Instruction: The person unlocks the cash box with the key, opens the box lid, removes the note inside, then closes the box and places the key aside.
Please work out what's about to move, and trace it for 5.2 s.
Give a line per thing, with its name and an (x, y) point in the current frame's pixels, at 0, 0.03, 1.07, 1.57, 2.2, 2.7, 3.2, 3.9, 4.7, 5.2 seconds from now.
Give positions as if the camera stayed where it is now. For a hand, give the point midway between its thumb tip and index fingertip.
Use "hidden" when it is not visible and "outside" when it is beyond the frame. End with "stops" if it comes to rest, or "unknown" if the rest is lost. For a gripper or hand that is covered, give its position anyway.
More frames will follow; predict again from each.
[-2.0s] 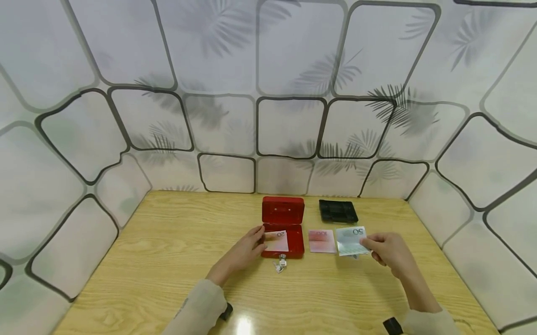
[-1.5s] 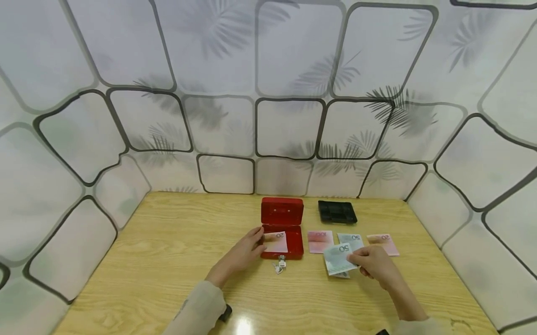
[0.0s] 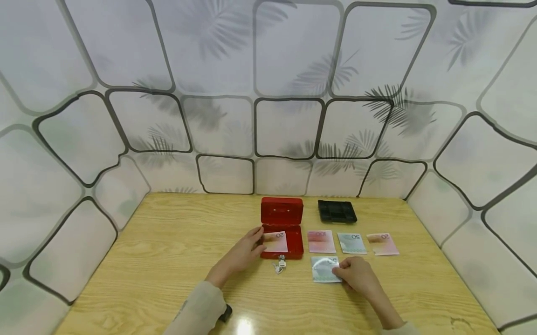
right hand: (335, 272) (335, 272) (339, 266) (336, 255) (313, 243) (295, 237) (287, 238) (283, 241) (276, 240) (280, 238)

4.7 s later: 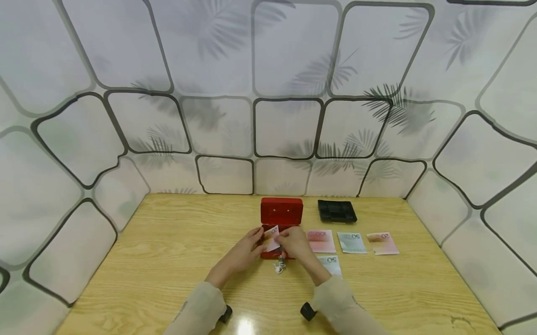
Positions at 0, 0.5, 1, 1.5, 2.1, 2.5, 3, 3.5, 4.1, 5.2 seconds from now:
orange-pink 20 banknote: (271, 239) (273, 236) (278, 231) (288, 224) (323, 224) (344, 229) (371, 244) (366, 258) (361, 266) (359, 269)
right hand: (275, 240) (280, 239) (286, 233) (297, 227) (331, 226) (354, 231) (380, 248) (375, 261) (371, 269) (369, 272)

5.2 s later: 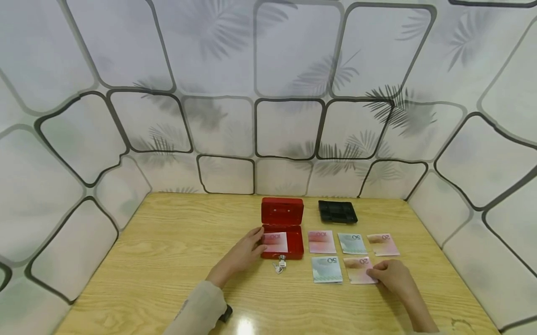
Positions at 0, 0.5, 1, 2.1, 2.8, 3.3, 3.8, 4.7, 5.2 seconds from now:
right hand: (369, 273) (369, 273) (375, 270) (326, 238) (295, 239) (284, 243) (285, 249) (281, 240) (281, 242)

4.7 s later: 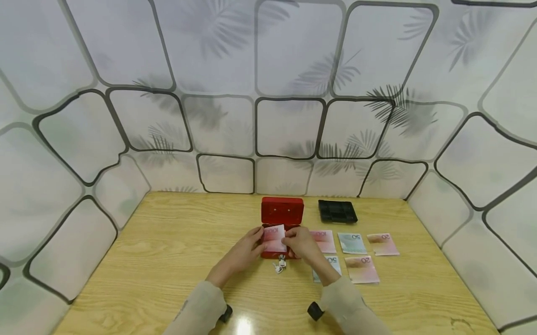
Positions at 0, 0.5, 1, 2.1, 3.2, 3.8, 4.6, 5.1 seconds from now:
pink 100 banknote: (274, 238) (272, 238) (278, 235) (315, 222) (396, 237) (399, 266) (395, 271) (393, 272)
right hand: (282, 239) (281, 242) (288, 238) (327, 225) (408, 242) (411, 271) (406, 277) unknown

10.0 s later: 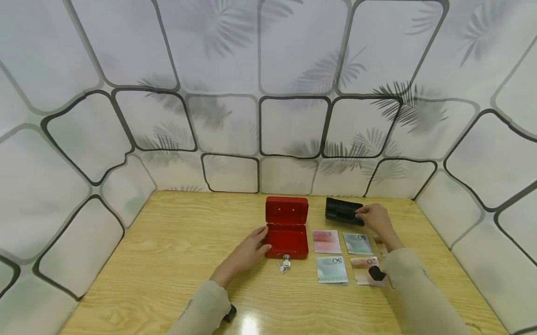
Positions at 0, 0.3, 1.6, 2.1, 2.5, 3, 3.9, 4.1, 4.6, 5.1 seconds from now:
black plastic coin tray: (344, 211) (344, 211) (305, 236) (295, 236) (290, 236) stops
right hand: (356, 215) (356, 214) (318, 236) (308, 237) (303, 236) (299, 237) stops

